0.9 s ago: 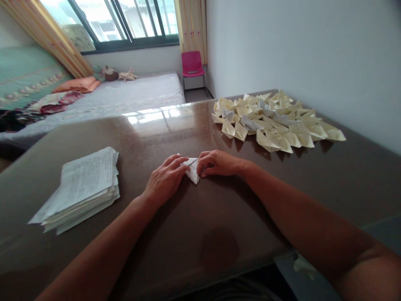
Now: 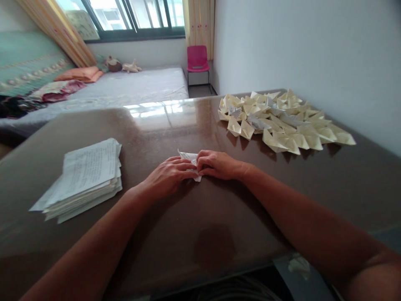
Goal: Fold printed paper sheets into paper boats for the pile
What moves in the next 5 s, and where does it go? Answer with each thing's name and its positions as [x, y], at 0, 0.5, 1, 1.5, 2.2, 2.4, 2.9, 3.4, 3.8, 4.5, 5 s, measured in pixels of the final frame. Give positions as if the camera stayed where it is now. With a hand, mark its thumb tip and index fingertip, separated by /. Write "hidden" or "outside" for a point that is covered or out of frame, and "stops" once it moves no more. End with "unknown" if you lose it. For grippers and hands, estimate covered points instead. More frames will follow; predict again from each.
left hand: [185, 177]/[201, 179] [187, 179]/[203, 180] [198, 175]/[200, 167] [191, 178]/[198, 179] [190, 166]/[193, 164] [189, 171]/[196, 168] [197, 193]/[192, 177] [187, 180]/[190, 178] [185, 168]/[186, 167] [194, 174]/[197, 174] [194, 176]/[203, 173]
right hand: [200, 174]/[199, 173] [199, 171]/[199, 169] [201, 168]/[201, 167] [205, 150]/[201, 148] [199, 162]/[192, 163] [203, 157]/[194, 160] [202, 165]/[196, 166] [201, 168]/[195, 169] [204, 162]/[194, 151] [203, 158]/[201, 159] [209, 167]/[206, 163]

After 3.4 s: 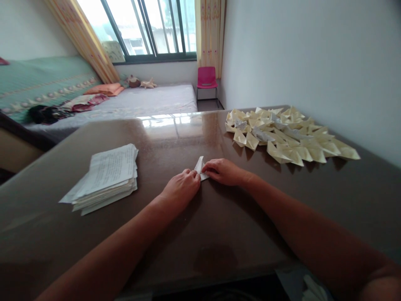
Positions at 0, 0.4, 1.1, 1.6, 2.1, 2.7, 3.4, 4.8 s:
folded white printed paper: [200, 170] [201, 165] [207, 171] [206, 171] [208, 174] stops
left hand: [195, 184]/[198, 183] [195, 172]/[195, 172] [202, 178]/[204, 179] [202, 180]/[210, 178] [202, 174]/[212, 162] [202, 175]/[214, 166] [204, 173]/[207, 170] [207, 175]/[207, 176]
right hand: [208, 173]/[203, 174] [212, 168]/[203, 157] [211, 164]/[209, 165] [216, 173]/[214, 170] [216, 171]/[214, 174] [215, 178]/[214, 173] [214, 177]/[212, 174] [219, 164]/[217, 168]

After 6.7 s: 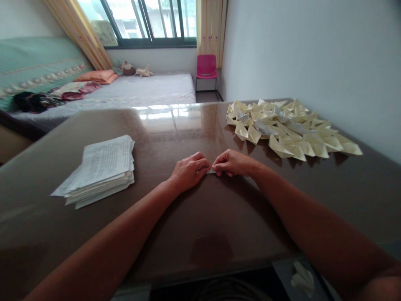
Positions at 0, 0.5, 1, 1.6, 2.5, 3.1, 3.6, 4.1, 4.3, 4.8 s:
folded white printed paper: [210, 171] [208, 170] [209, 171] [203, 165] stops
left hand: [208, 168]/[210, 168] [208, 167]/[209, 168] [209, 168]/[209, 168] [178, 151]/[177, 153] [187, 166]/[186, 165] [188, 168]/[187, 165] [187, 169]/[187, 165] [188, 164]/[188, 168] [188, 163]/[188, 167] [185, 167]/[190, 166]
right hand: [212, 168]/[212, 173] [212, 170]/[214, 172] [213, 170]/[214, 170] [220, 167]/[222, 170] [220, 168]/[223, 170] [205, 156]/[202, 154] [198, 166]/[197, 161] [196, 165]/[195, 163] [194, 165]/[194, 164] [193, 163]/[194, 163]

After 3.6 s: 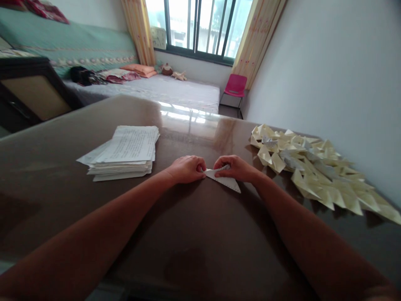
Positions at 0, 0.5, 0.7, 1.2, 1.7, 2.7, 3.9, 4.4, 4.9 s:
left hand: [205, 176]/[204, 171] [208, 171]/[205, 174] [207, 170]/[205, 173] [204, 173]/[208, 173] [208, 171]/[207, 173] [209, 172]/[208, 173] [213, 167]/[207, 171] [209, 167]/[207, 169] [209, 168]/[207, 171]
right hand: [216, 176]/[215, 171] [215, 175]/[213, 172] [213, 174]/[212, 172] [212, 172]/[212, 172] [211, 171]/[210, 168] [212, 169]/[215, 170] [213, 165]/[212, 166] [215, 171]/[210, 172] [212, 172]/[209, 173]

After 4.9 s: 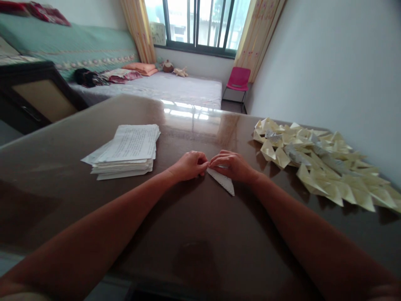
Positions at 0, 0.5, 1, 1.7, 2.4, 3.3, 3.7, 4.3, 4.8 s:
folded white printed paper: [222, 180] [222, 180] [221, 179] [224, 166] [223, 166] [224, 164] [221, 164] [214, 161] [209, 167]
left hand: [209, 165]/[207, 168] [211, 163]/[209, 165] [210, 160]/[208, 164] [222, 167]/[220, 169] [222, 165]/[220, 165] [224, 165]/[224, 167] [223, 164]/[220, 166] [210, 161]/[214, 147] [200, 165]/[204, 161]
right hand: [213, 169]/[210, 170] [213, 164]/[216, 171] [211, 161]/[215, 168] [221, 149]/[221, 156] [219, 146]/[217, 154] [224, 144]/[221, 153] [220, 145]/[214, 152] [215, 159]/[215, 152] [219, 165]/[212, 162]

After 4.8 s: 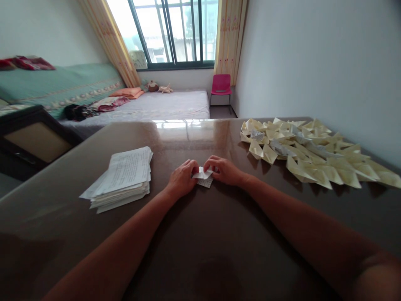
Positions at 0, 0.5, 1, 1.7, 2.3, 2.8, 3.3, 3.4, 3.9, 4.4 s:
left hand: [195, 177]/[197, 173] [196, 181]/[202, 180] [201, 179]/[205, 173] [201, 184]/[203, 169] [204, 185]/[208, 184] [204, 181]/[205, 183] [198, 178]/[200, 178] [197, 175]/[200, 174] [197, 173]/[198, 172] [197, 179]/[201, 181]
right hand: [213, 174]/[205, 173] [217, 176]/[209, 176] [212, 175]/[211, 174] [214, 172]/[205, 171] [214, 172]/[206, 171] [212, 184]/[209, 179] [209, 173]/[209, 174] stops

